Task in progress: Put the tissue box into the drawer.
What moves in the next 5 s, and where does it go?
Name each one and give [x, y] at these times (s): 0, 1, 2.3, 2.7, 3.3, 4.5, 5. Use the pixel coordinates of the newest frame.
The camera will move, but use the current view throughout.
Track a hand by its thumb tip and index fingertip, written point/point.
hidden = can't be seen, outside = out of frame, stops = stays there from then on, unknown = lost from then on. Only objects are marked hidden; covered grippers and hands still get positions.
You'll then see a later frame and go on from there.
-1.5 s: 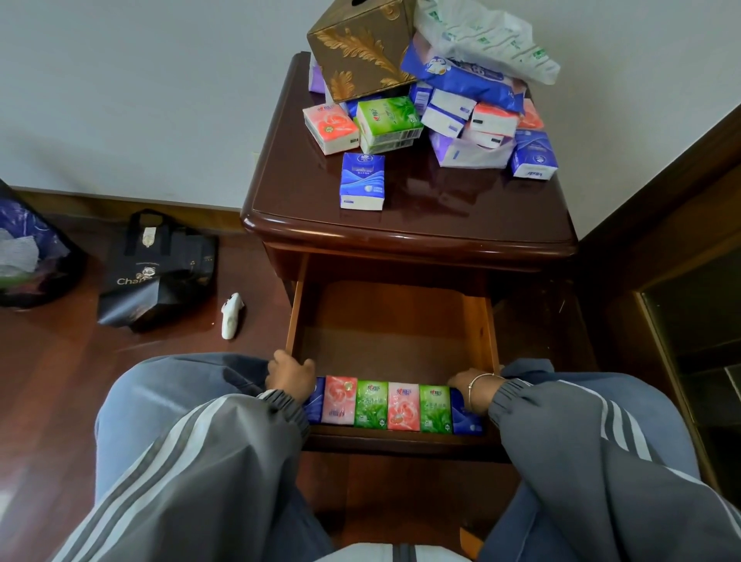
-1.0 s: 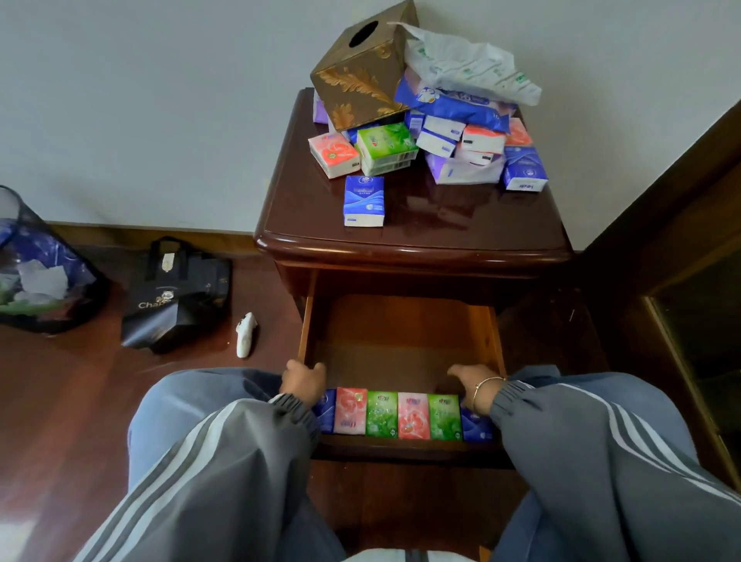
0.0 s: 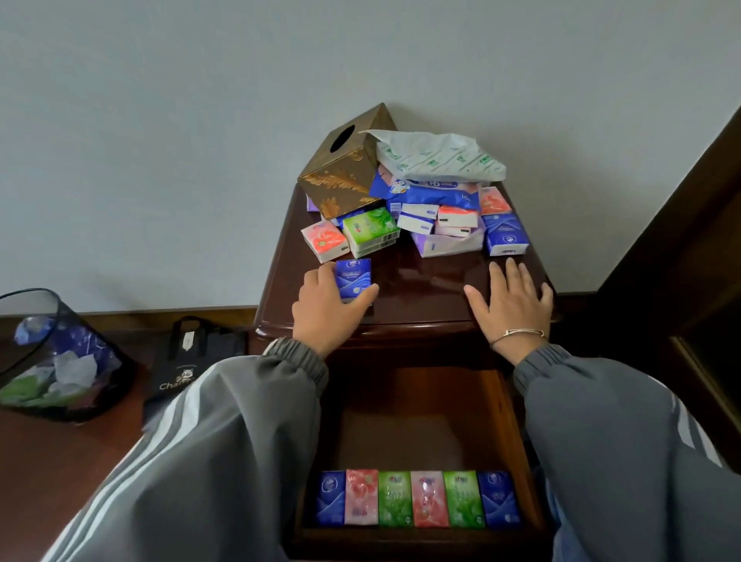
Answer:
blue pocket tissue pack: [353, 278] [366, 295] [338, 385] [344, 386] [337, 388] [289, 450] [296, 446]
blue pocket tissue pack: [505, 234] [507, 249] [294, 372] [300, 373] [294, 377] [270, 421] [279, 414]
green pocket tissue packs: [370, 231] [370, 231] [353, 238] [358, 242] [355, 269] [390, 422] [395, 444]
left hand: [373, 284]/[334, 264] [377, 300]/[360, 288] [299, 367]/[325, 355] [304, 368]/[325, 354] [300, 374]/[320, 361] [288, 417]/[288, 408] [292, 410]/[292, 404]
right hand: [471, 286]/[496, 264] [492, 273]/[527, 239] [374, 259]/[354, 217] [372, 257]/[360, 225] [354, 295]/[356, 251] [376, 423]/[413, 413] [387, 429]/[394, 414]

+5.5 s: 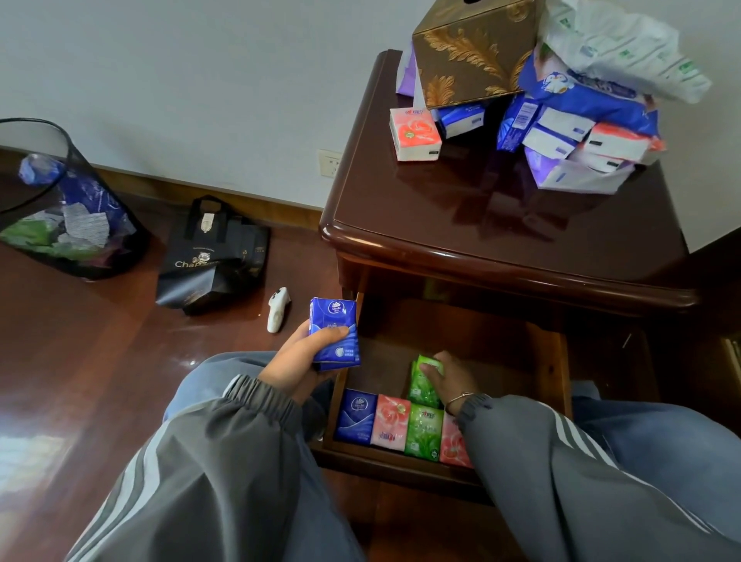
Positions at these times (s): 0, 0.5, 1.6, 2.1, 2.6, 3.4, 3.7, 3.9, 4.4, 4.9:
brown and gold tissue box: [475, 51] [475, 51] [475, 51] [475, 51] [475, 51] [475, 51] [475, 51] [501, 11] [479, 8] outside
blue pocket tissue pack: [337, 364] [337, 348] [372, 375] [368, 377] hidden hidden hidden hidden hidden hidden
blue pocket tissue pack: [333, 330] [354, 349] [376, 366] [369, 369] stops
left hand: [348, 330]/[344, 321] [367, 354]/[361, 343] [348, 387]/[354, 376] [341, 400]/[354, 377] [326, 344]/[328, 334] [416, 188]/[412, 162] [461, 86]/[455, 37] [498, 71]/outside [507, 67]/outside [508, 3]/outside
right hand: [422, 364]/[434, 362] [401, 334]/[398, 341] [370, 353]/[382, 340] [375, 376]/[374, 347] [394, 371]/[385, 347] [600, 243]/[622, 216] stops

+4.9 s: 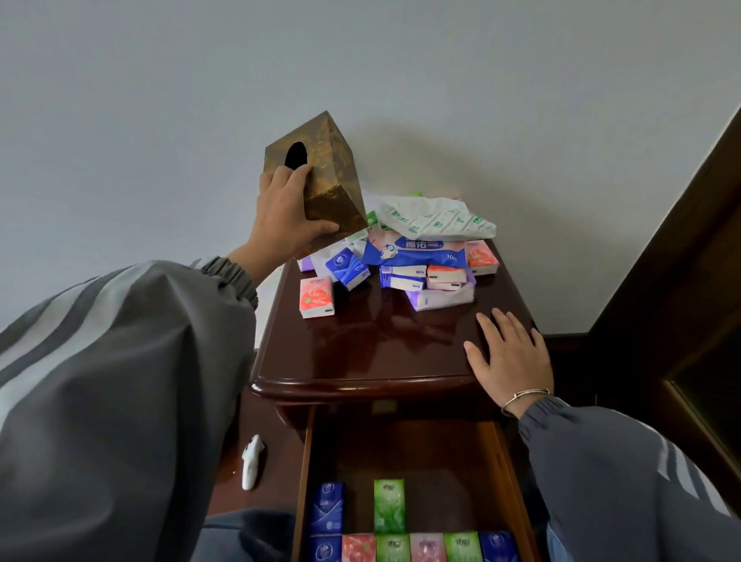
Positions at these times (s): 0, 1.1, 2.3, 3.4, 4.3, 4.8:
brown and gold tissue box: [315, 180] [275, 231] [284, 313] outside [407, 475] [390, 456]
white soft tissue pack with green print: [434, 218] [387, 219] [331, 272] stops
left hand: [338, 220]/[310, 163] [300, 301]/[259, 232] [312, 412]/[264, 326] [335, 539]/[354, 550] [315, 509]/[321, 510] [314, 514]/[310, 494]
right hand: [470, 343]/[484, 315] [402, 241]/[396, 237] [329, 324]/[315, 338] [491, 472]/[465, 507] [448, 456]/[453, 466] [430, 438]/[432, 445]

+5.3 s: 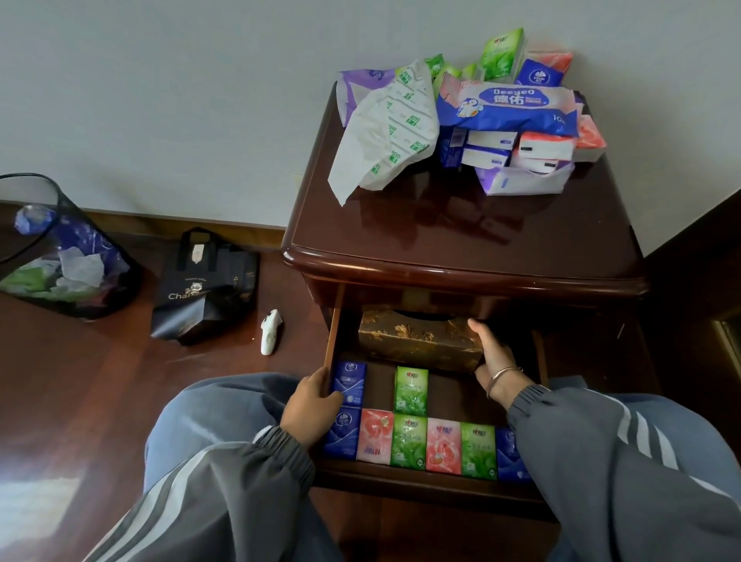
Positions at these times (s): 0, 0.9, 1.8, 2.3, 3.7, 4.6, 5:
brown and gold tissue box: [420, 340] [397, 336] [404, 338] stops
pink pocket tissue packs: [543, 152] [543, 152] [543, 152] [543, 152] [541, 137] [625, 175] [462, 330]
blue and pink wet wipes pack: [507, 108] [507, 108] [507, 108] [507, 108] [487, 96] [476, 103] [458, 114]
left hand: [340, 387]/[329, 362] [336, 391]/[334, 365] [321, 358]/[321, 330] [399, 194]/[399, 139] [464, 106]/[466, 92] [493, 112]/[501, 105] [461, 322]/[470, 311]
right hand: [464, 321]/[464, 328] [445, 355]/[450, 340] [513, 346]/[499, 330] [573, 249]/[591, 222] [524, 129]/[539, 132] [613, 183]/[590, 175] [466, 317]/[454, 317]

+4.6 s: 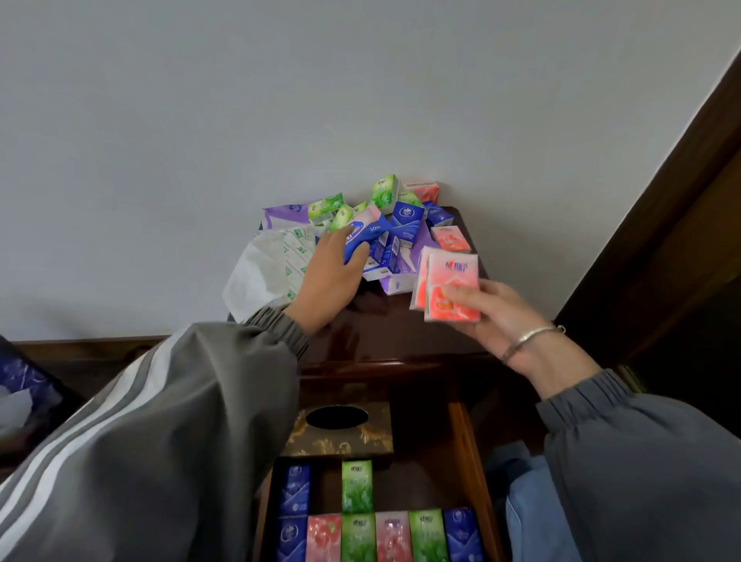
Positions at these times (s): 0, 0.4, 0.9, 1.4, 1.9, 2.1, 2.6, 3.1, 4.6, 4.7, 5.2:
pink pocket tissue packs: [448, 285] [360, 423] [295, 494] [317, 493] [320, 497] [320, 495] [317, 495] [312, 491] [337, 482] stops
left hand: [364, 244]/[371, 238] [354, 414]/[366, 402] [296, 495]/[279, 469] [319, 493]/[302, 467] [320, 494]/[305, 474] [319, 493]/[305, 472] [315, 493]/[300, 468] [310, 488]/[296, 463] [327, 461]/[319, 445] [325, 461]/[317, 453] [319, 470]/[319, 456]
right hand: [442, 291]/[434, 284] [362, 408]/[357, 409] [371, 479]/[377, 470] [363, 469]/[381, 490] [377, 442]/[387, 415] [375, 448]/[382, 410] [376, 428]/[387, 405] [338, 491]/[342, 466] [342, 482]/[350, 458] [344, 480]/[349, 459] [352, 469]/[351, 455]

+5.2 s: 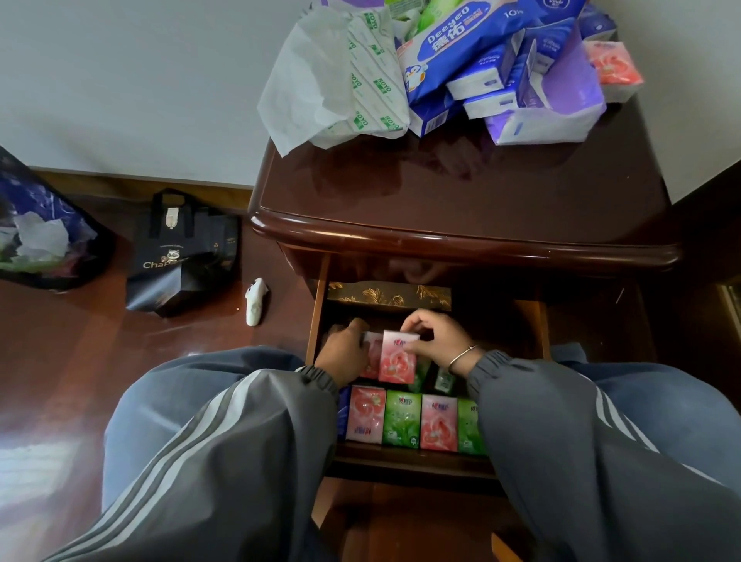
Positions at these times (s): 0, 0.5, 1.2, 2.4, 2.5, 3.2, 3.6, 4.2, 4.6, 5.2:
green pocket tissue packs: [426, 374] [426, 374] [430, 370] [406, 367] stops
pink pocket tissue packs: [391, 357] [372, 362] stops
blue and pink wet wipes pack: [461, 42] [461, 42] [461, 42] [461, 42] [461, 42] [461, 42] [480, 23] [441, 43] [438, 44] [457, 27]
left hand: [366, 343]/[366, 329] [348, 343]/[360, 316] [375, 367]/[377, 335] [371, 369]/[376, 327] [369, 363]/[375, 322] [391, 207]/[406, 175] [468, 110]/[465, 17] [511, 109]/[505, 62] [478, 120]/[513, 68] [516, 96]/[538, 28]
right hand: [402, 348]/[403, 335] [374, 346]/[379, 333] [446, 365]/[459, 350] [412, 366]/[423, 325] [420, 364]/[424, 335] [674, 200]/[690, 174] [590, 177]/[627, 148] [595, 182]/[632, 150] [597, 185]/[631, 154] [602, 183]/[632, 152]

